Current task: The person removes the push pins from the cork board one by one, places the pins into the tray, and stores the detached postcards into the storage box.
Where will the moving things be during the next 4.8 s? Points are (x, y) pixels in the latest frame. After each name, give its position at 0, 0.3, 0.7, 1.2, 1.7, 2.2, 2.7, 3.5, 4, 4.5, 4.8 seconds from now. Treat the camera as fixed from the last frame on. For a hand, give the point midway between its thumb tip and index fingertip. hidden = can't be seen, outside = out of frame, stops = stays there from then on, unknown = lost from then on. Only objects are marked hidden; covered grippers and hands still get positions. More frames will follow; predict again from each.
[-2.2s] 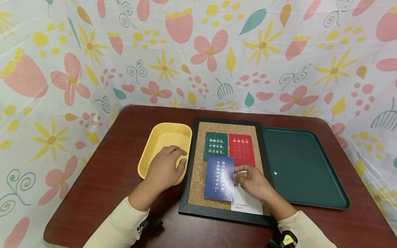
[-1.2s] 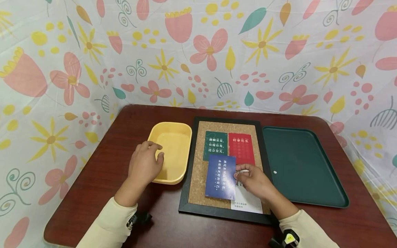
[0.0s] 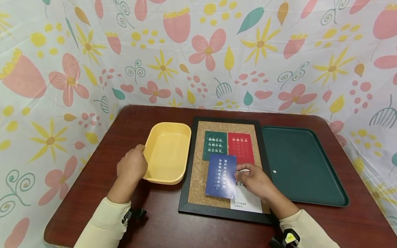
blue postcard with white text: (221, 176) (220, 174) (218, 171) (215, 168) (212, 165) (208, 163) (206, 162) (203, 161) (200, 161) (197, 161) (195, 160)
right hand: (242, 173) (241, 170) (239, 166) (236, 163) (233, 161) (229, 159) (227, 158) (224, 157) (221, 157) (218, 156) (216, 156)

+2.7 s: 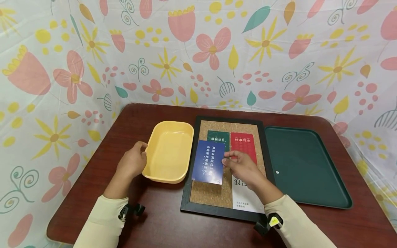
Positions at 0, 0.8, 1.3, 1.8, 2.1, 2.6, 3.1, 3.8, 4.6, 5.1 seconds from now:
blue postcard with white text: (208, 162) (205, 161) (202, 161) (199, 160) (198, 160) (195, 159) (192, 158) (190, 158) (187, 158) (186, 157)
right hand: (230, 158) (227, 157) (224, 157) (221, 156) (219, 156) (216, 156) (214, 155) (211, 154) (208, 154) (207, 153)

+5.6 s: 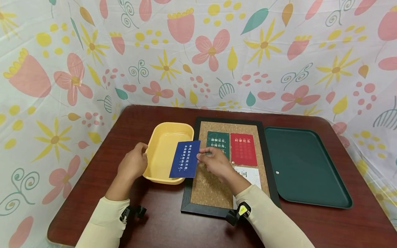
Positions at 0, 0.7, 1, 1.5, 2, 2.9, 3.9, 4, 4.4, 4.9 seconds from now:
blue postcard with white text: (185, 159) (173, 159) stops
left hand: (152, 150) (152, 149) (152, 150) (152, 149) (154, 149) (194, 162) (220, 190) (222, 191) (225, 195) (227, 200)
right hand: (205, 153) (205, 154) (206, 155) (208, 156) (213, 158) (223, 159) (232, 157) (232, 157) (236, 157) (241, 159)

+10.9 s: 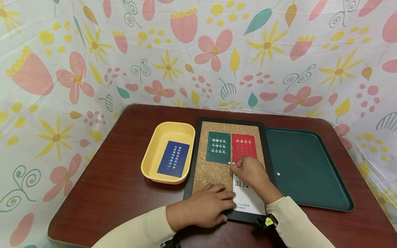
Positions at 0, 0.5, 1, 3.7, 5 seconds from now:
small metal push pin: (233, 167) (232, 167) (233, 166) (247, 165) (255, 164)
right hand: (245, 171) (245, 170) (244, 169) (257, 166) (264, 165)

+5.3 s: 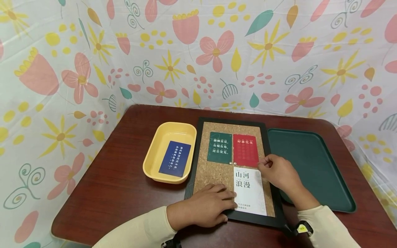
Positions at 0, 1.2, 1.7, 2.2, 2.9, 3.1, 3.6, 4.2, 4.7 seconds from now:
small metal push pin: (259, 164) (265, 166) (267, 166) (269, 166) (272, 167) (273, 167) (275, 167) (278, 167) (281, 166)
right hand: (268, 166) (274, 168) (276, 168) (279, 168) (281, 169) (282, 169) (283, 169) (287, 169) (290, 169)

